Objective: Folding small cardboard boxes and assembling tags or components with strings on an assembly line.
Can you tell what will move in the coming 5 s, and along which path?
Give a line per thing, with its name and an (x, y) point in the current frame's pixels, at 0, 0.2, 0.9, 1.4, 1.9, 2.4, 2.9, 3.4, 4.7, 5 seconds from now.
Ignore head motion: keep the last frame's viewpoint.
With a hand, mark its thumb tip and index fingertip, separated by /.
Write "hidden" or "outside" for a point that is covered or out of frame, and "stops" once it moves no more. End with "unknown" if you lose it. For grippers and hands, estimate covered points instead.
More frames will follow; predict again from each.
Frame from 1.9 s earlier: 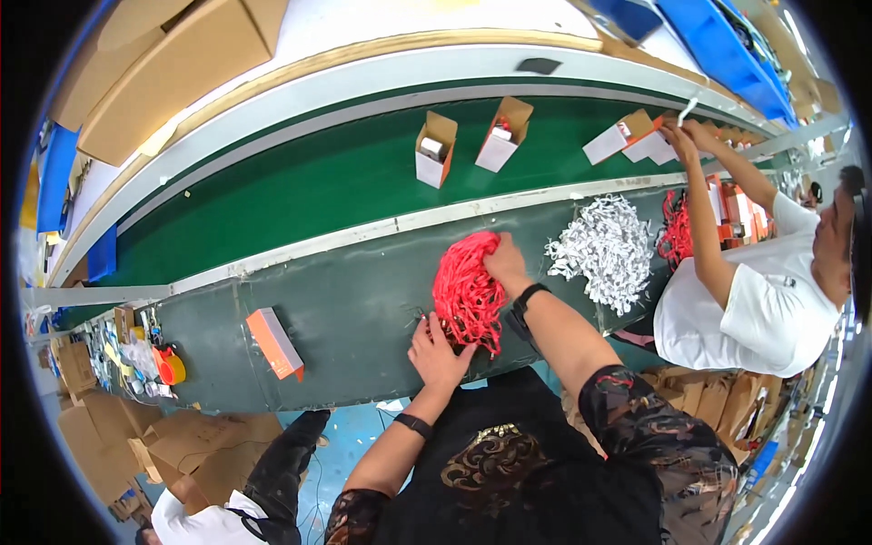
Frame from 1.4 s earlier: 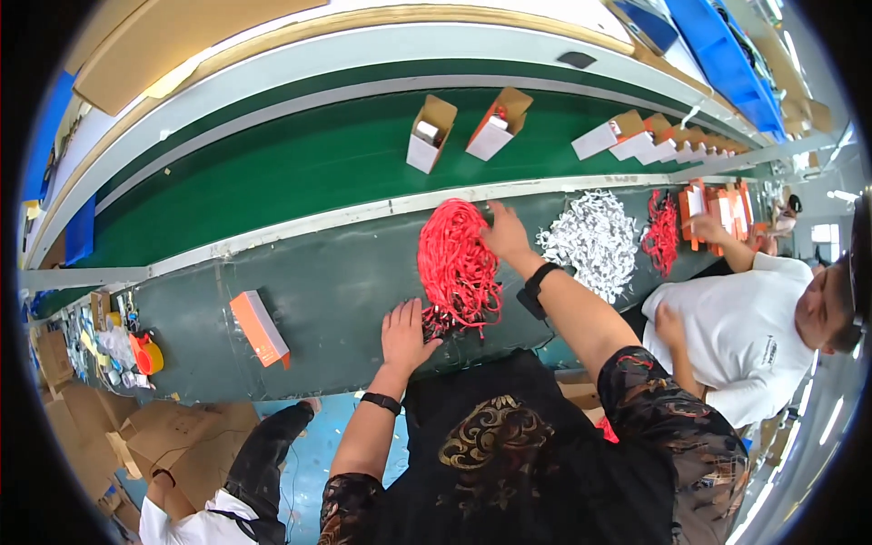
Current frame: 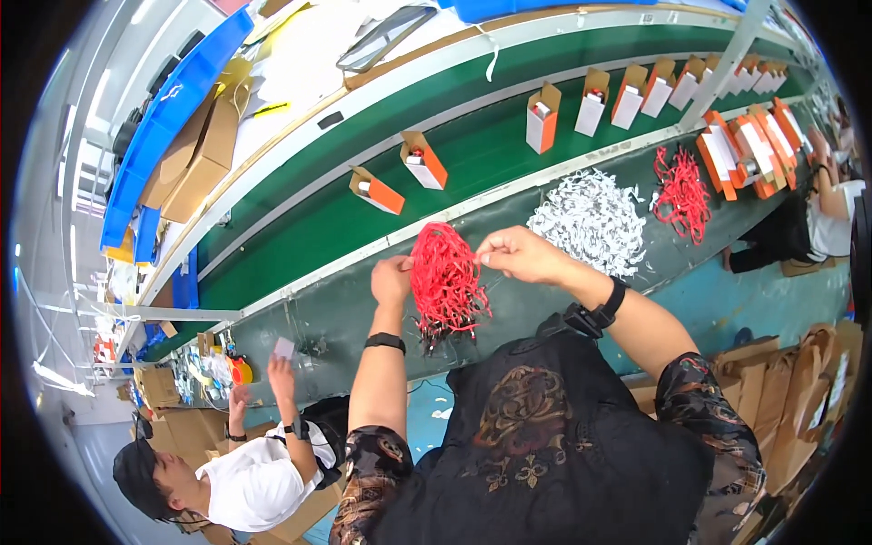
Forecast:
red lanyard: (471, 259) (457, 278) (458, 281) (544, 298) (517, 308) (500, 313) (533, 280) (567, 241) (616, 246) (613, 245)
small coiled white cable: hidden hidden hidden hidden hidden (588, 237) (615, 225) (581, 243) (602, 220) (617, 246)
left hand: (410, 259)/(405, 259) (391, 262)/(392, 263) (419, 258)/(417, 275) (486, 305)/(485, 284) (477, 312)/(482, 325) (492, 294)/(492, 304) (525, 282)/(520, 286) (568, 245)/(563, 246) (596, 217)/(594, 229) (603, 235)/(599, 234)
right hand: (481, 259)/(478, 264) (521, 283)/(515, 288) (481, 305)/(493, 310) (444, 321)/(463, 318) (547, 283)/(568, 293) (592, 248)/(587, 243) (615, 216)/(615, 216) (575, 252)/(571, 237) (635, 212)/(635, 222) (623, 244)/(619, 238)

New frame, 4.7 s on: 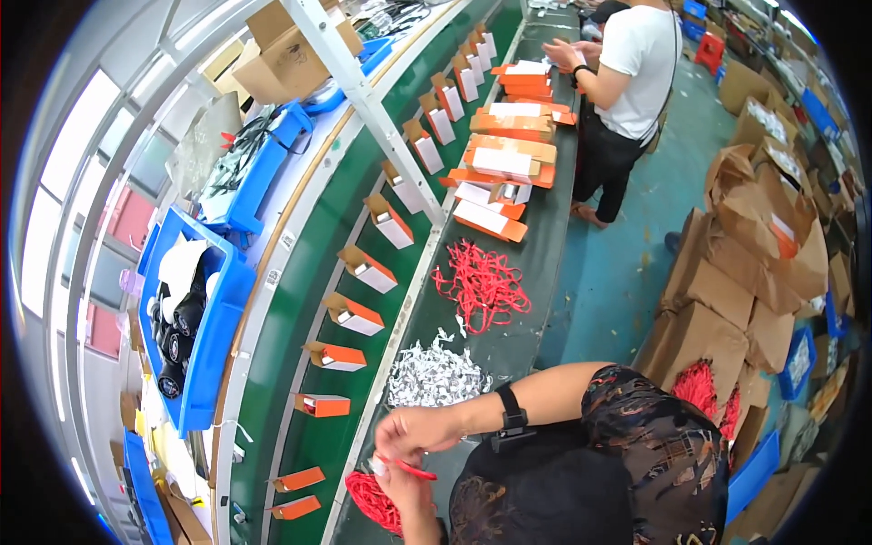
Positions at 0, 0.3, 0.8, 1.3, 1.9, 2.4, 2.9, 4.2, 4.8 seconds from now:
red lanyard: (406, 467) (418, 450) (400, 444) (396, 437) (380, 434) (371, 416) hidden hidden hidden
small coiled white cable: (379, 465) (423, 448) hidden hidden (384, 438) (372, 420) hidden hidden hidden
orange and white cardboard box: (354, 316) (354, 316) (354, 316) (354, 316) (354, 316) (354, 316) (342, 350) (421, 484) (435, 490)
left hand: (387, 450)/(394, 455) (402, 456)/(401, 455) (396, 449)/(396, 447) (396, 442)/(397, 438) (389, 436)/(387, 430) (387, 424)/(360, 424) (425, 450)/(412, 441) (376, 464)/(358, 452) (371, 462)/(369, 452)
right hand: (383, 455)/(391, 457) (428, 439)/(422, 437) (408, 437)/(402, 434) (399, 432)/(395, 428) (385, 428)/(377, 424) (375, 407)/(373, 406) (356, 331)/(353, 327) (383, 460)/(363, 446) (387, 462)/(384, 453)

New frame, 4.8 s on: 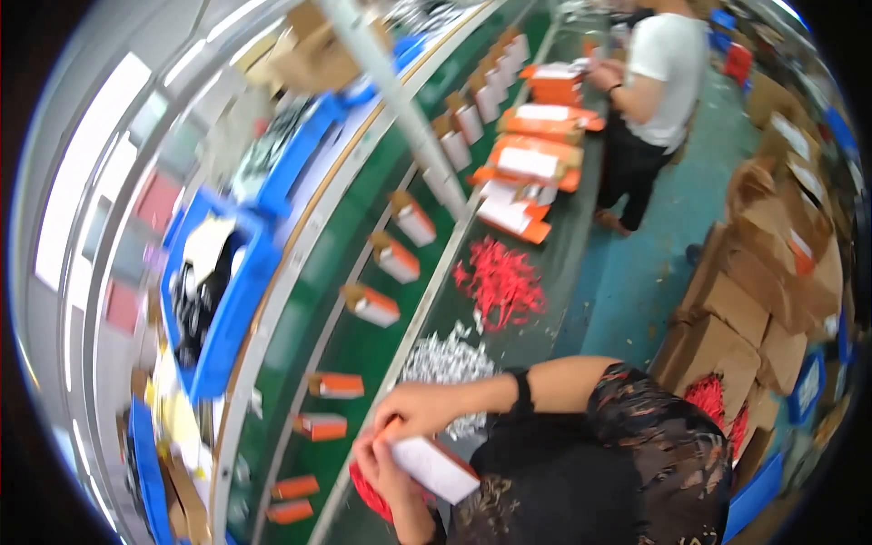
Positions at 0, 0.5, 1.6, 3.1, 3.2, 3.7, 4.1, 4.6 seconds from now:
orange and white cardboard box: (432, 466) (429, 449) (416, 439) (420, 445) (420, 447) (417, 464) (415, 449) (422, 456)
left hand: (376, 439)/(375, 430) (420, 431)/(388, 412) (453, 427)/(383, 407) (402, 426)/(387, 408) (397, 425)/(387, 412) (397, 442)/(391, 433) (439, 431)/(367, 424) (408, 436)/(400, 424)
right hand: (391, 439)/(389, 431) (412, 414)/(398, 410) (402, 410)/(386, 405) (406, 413)/(394, 403) (405, 415)/(394, 404) (397, 434)/(388, 427) (395, 416)/(391, 416) (411, 421)/(405, 417)

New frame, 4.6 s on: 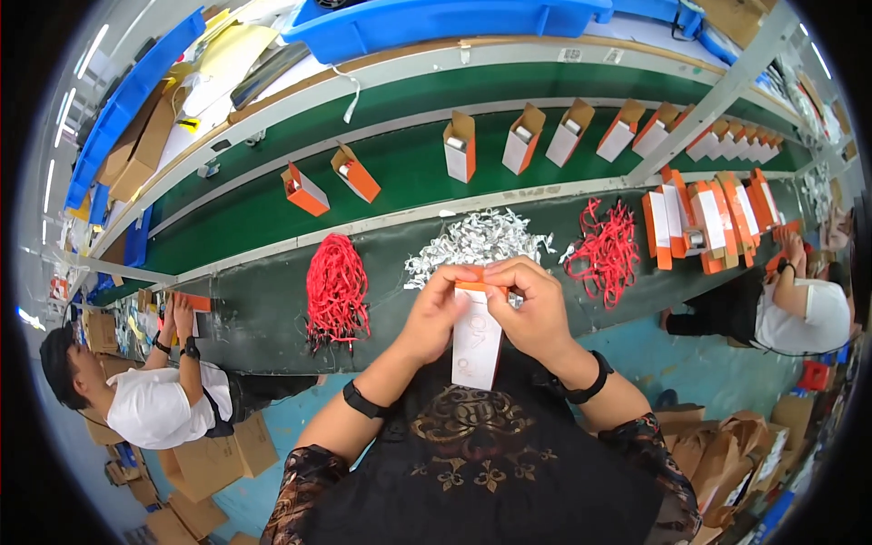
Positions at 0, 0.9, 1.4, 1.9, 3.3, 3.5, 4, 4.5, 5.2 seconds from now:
orange and white cardboard box: (477, 337) (484, 327) (484, 333) (489, 337) (272, 304) stops
red lanyard: hidden hidden hidden hidden hidden hidden (315, 271) (322, 280) (436, 328)
left hand: (471, 298)/(473, 279) (469, 315)/(458, 266) (473, 328)/(472, 273) (483, 368)/(493, 326) (285, 317)/(266, 313) (308, 293)/(300, 290) (308, 261)/(317, 264) (310, 275)/(324, 283) (388, 321)/(382, 301)
right hand: (491, 290)/(490, 281) (477, 305)/(472, 277) (480, 313)/(469, 274) (491, 325)/(500, 267) (519, 351)/(523, 336) (515, 358)/(519, 343) (522, 351)/(525, 336) (424, 313)/(429, 254) (446, 344)/(459, 336)

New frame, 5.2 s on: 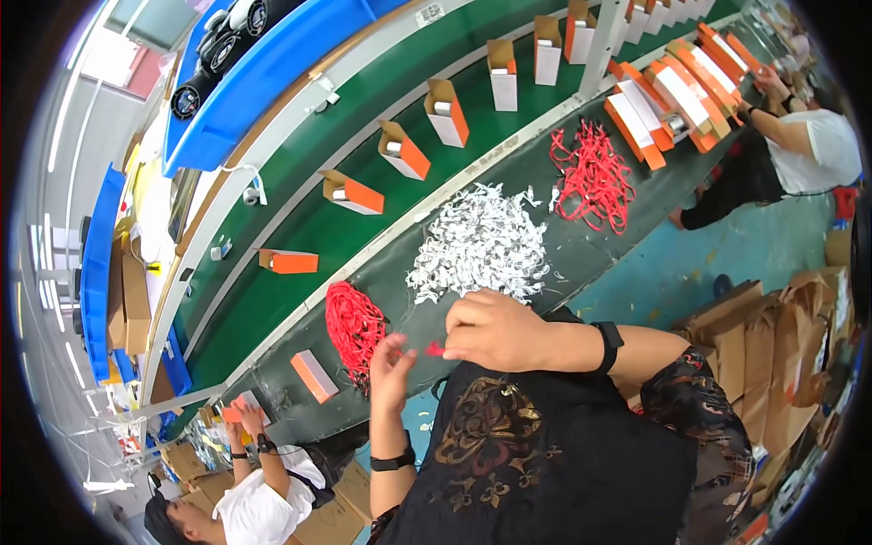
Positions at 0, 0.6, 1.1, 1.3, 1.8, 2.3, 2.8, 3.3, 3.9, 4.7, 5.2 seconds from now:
red lanyard: (435, 350) (445, 336) (421, 344) (421, 316) (449, 291) (472, 334) (464, 353) (435, 316) (365, 309) (310, 262) (287, 240)
small coiled white cable: hidden hidden (477, 209) (472, 240) (462, 287) (482, 358) (474, 380) (421, 309) hidden hidden hidden
left hand: (403, 351)/(391, 334) (432, 338)/(448, 347) (415, 348)/(428, 355) (412, 327)/(427, 333) (439, 300)/(455, 306) (460, 330)/(460, 327) (448, 333)/(453, 334) (425, 324)/(425, 318) (389, 322)/(358, 307) (360, 349)/(349, 345) (360, 308)/(351, 306)
right hand: (450, 360)/(461, 347) (452, 319)/(455, 310) (482, 215)/(481, 215) (479, 237)/(470, 236) (455, 296)/(448, 286) (490, 327)/(484, 329) (489, 357)/(484, 355) (438, 306)/(425, 299) (375, 309)/(365, 301) (327, 223)/(326, 215) (385, 262)/(381, 248)

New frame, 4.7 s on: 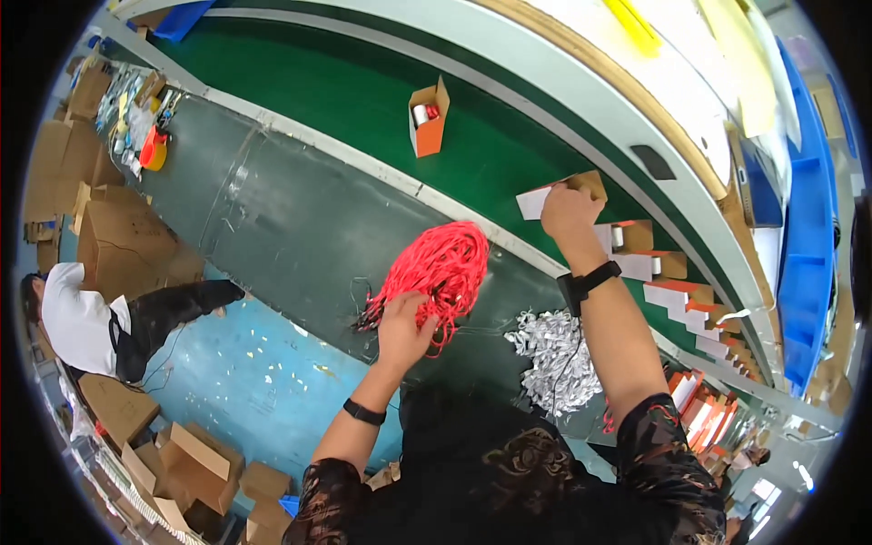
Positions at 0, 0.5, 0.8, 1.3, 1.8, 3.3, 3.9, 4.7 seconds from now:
red lanyard: (567, 263) (563, 194) (563, 194) hidden hidden hidden hidden hidden
red lanyard: hidden hidden (461, 256) (470, 313) (508, 442) (620, 436) (575, 418) (604, 415)
left hand: (434, 317)/(426, 298) (459, 270)/(455, 257) (465, 264)/(462, 257) (427, 312)/(424, 306) (487, 506)/(503, 468) (668, 457)/(666, 449) (559, 380)/(561, 382) (581, 435)/(577, 432)
right hand: (559, 206)/(562, 197) (575, 330)/(583, 316) (572, 400)/(577, 392) (562, 400)/(566, 394) (557, 344)/(564, 338) (591, 418)/(592, 408) (603, 438)/(605, 435) (608, 416)/(610, 420)

